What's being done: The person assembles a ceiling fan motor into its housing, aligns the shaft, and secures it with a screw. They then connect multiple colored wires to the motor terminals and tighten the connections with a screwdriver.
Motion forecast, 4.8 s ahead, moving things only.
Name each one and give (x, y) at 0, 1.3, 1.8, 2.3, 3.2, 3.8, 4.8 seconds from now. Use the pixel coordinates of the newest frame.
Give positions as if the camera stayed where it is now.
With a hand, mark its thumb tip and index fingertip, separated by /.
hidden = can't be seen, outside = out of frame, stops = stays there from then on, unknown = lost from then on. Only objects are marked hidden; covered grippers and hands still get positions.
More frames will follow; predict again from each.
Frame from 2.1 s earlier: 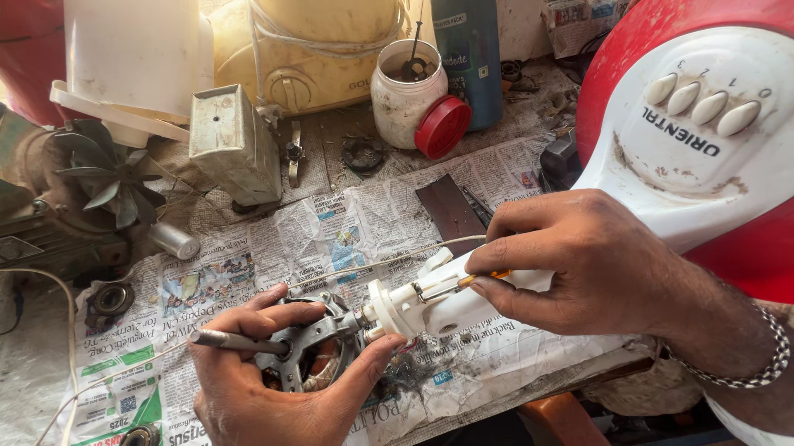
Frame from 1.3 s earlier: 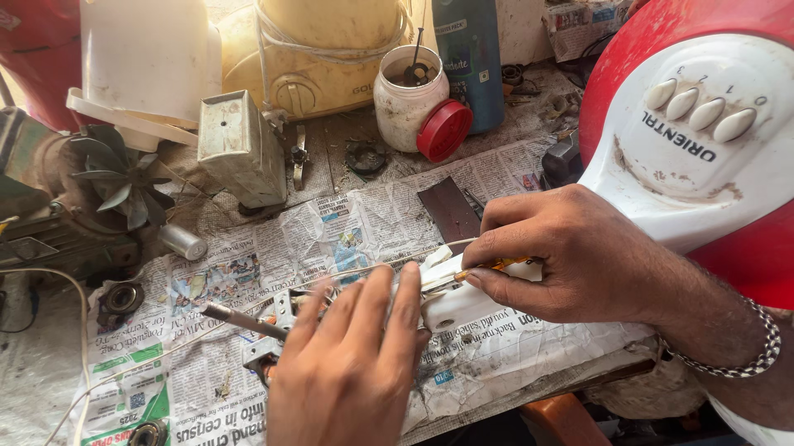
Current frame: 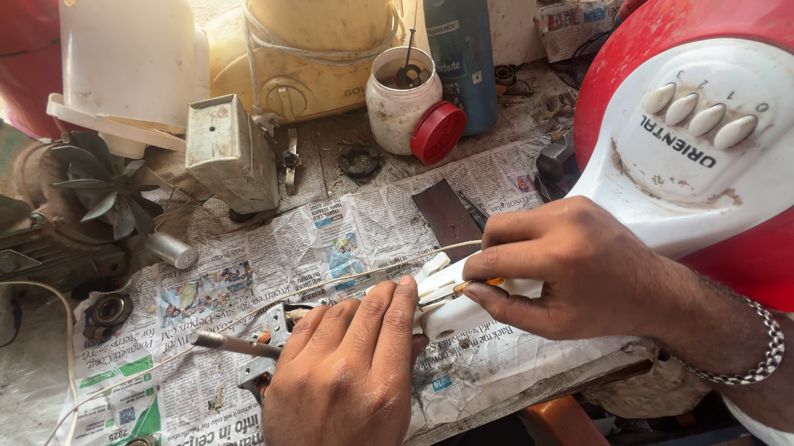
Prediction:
left hand: (413, 338)/(401, 281) (421, 333)/(406, 280) (428, 339)/(408, 280) (428, 339)/(407, 282) (431, 334)/(404, 287) (417, 323)/(404, 284) (413, 317)/(405, 285)
right hand: (474, 297)/(473, 276) (472, 299)/(497, 281) (463, 299)/(496, 284) (460, 305)/(498, 289) (445, 314)/(498, 288) (441, 314)/(494, 294) (435, 258)/(467, 255)

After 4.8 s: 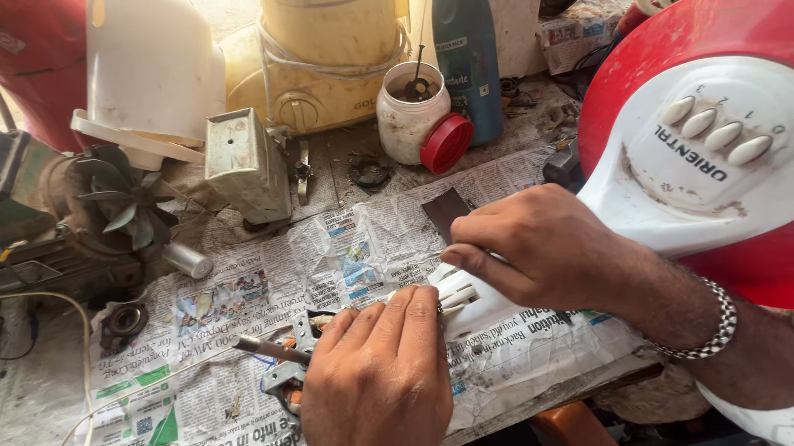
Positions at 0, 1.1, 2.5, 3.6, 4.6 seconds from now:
orange-handled screwdriver: hidden (461, 257) (458, 292) (439, 298) (445, 301)
left hand: (429, 318)/(420, 287) (432, 328)/(420, 283) (461, 346)/(420, 289) (453, 333)/(415, 281) (427, 309)/(413, 289)
right hand: (449, 260)/(479, 257) (459, 283)/(473, 264) (511, 287)/(499, 285) (486, 310)/(482, 300) (473, 319)/(489, 325)

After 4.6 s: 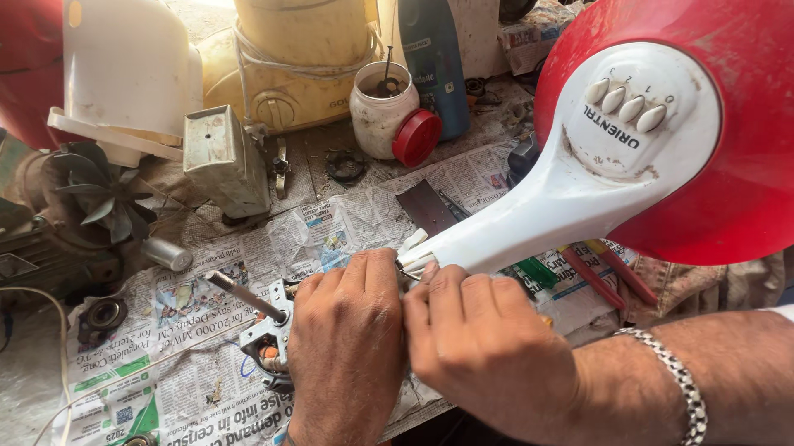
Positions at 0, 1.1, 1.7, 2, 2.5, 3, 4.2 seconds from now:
orange-handled screwdriver: (413, 278) hidden (434, 264) (430, 269) (423, 278) hidden hidden
left hand: (399, 289)/(385, 270) (429, 313)/(394, 278) (430, 318)/(395, 275) (427, 318)/(396, 267) (431, 316)/(395, 268) (432, 318)/(390, 274) (413, 354)/(377, 271)
right hand: (438, 292)/(453, 297) (426, 286)/(431, 269) (454, 276)/(449, 260) (468, 260)/(468, 263) (469, 303)/(459, 284) (468, 249)/(470, 259) (491, 328)/(442, 229)

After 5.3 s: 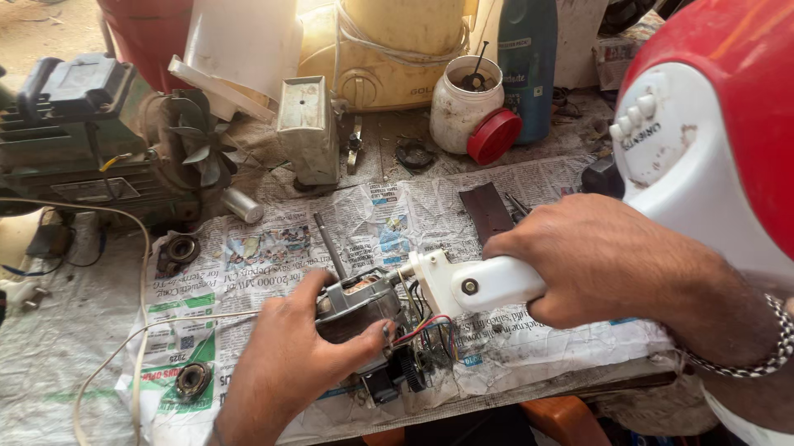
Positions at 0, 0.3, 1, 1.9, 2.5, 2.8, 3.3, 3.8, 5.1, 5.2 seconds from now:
red and white fan stand: (695, 204) (695, 212) (691, 278) stops
metal fan motor with shaft: (362, 320) (373, 327) (383, 337) (381, 333) (366, 337) (354, 317) (349, 324) stops
bunch of colored wires: (428, 325) (428, 325) (405, 331) (413, 312) (402, 317) (412, 321) (414, 324) stops
left hand: (380, 328)/(328, 290) (399, 327)/(364, 287) (391, 348)/(394, 317) (394, 325)/(387, 280) (387, 328)/(389, 290) (360, 330)/(351, 243) (358, 243)/(357, 236) (368, 245)/(361, 237) (353, 226)/(361, 214) (362, 228)/(361, 215)
right hand: (550, 296)/(516, 278) (524, 295)/(466, 247) (450, 368)/(425, 345) (422, 399)/(411, 342) (421, 383)/(407, 343) (444, 370)/(433, 336) (430, 371)/(422, 336) (426, 379)/(411, 339) (430, 385)/(408, 345) (429, 388)/(406, 349)

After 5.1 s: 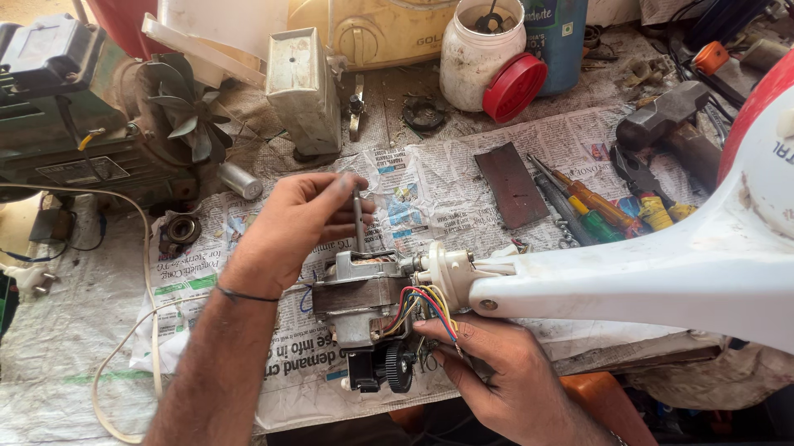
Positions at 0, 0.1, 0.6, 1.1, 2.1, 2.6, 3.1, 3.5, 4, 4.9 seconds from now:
red and white fan stand: (748, 248) (748, 248) (748, 248) (748, 248) (748, 248) (763, 235) (750, 215) (756, 224) stops
left hand: (358, 196)/(366, 183) (368, 199)/(366, 184) (368, 203)/(364, 178) (366, 202)/(364, 173) (359, 204)/(368, 186) (360, 207)/(368, 186) (356, 210)/(363, 184) (356, 214)/(357, 183) stops
right hand: (445, 360)/(421, 321) (444, 364)/(418, 326) (433, 357)/(422, 328) (437, 362)/(427, 331) (464, 396)/(466, 340) (625, 307)/(620, 259) (652, 279)/(641, 239) (620, 300)/(597, 268) (462, 344)/(446, 333) (454, 369)/(431, 323)

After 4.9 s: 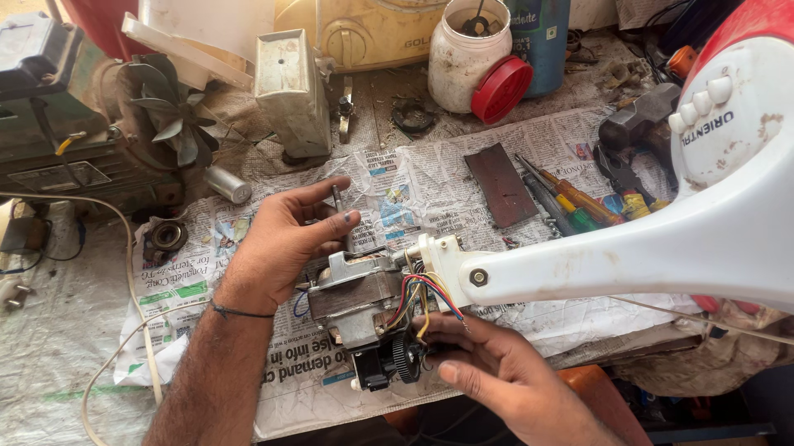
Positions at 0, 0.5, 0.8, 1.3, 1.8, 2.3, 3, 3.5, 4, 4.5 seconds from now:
metal fan motor with shaft: (355, 302) (354, 302) (354, 300) (356, 301) (354, 303) (353, 303) (377, 301) (370, 297) (354, 301) (354, 301)
left hand: (352, 219)/(350, 185) (353, 217)/(350, 182) (343, 210)/(349, 181) (348, 209)/(350, 179) (348, 209)/(353, 181) (351, 211)/(352, 183) (414, 325)/(421, 268) (400, 316)/(420, 273) (290, 325)/(310, 252) (248, 356)/(245, 327)
right hand: (450, 369)/(425, 324) (433, 363)/(421, 327) (434, 361)/(423, 327) (435, 362)/(432, 329) (434, 363)/(439, 337) (427, 371)/(433, 331) (448, 366)/(451, 337) (592, 311)/(606, 296) (596, 318)/(608, 310) (617, 307)/(620, 294)

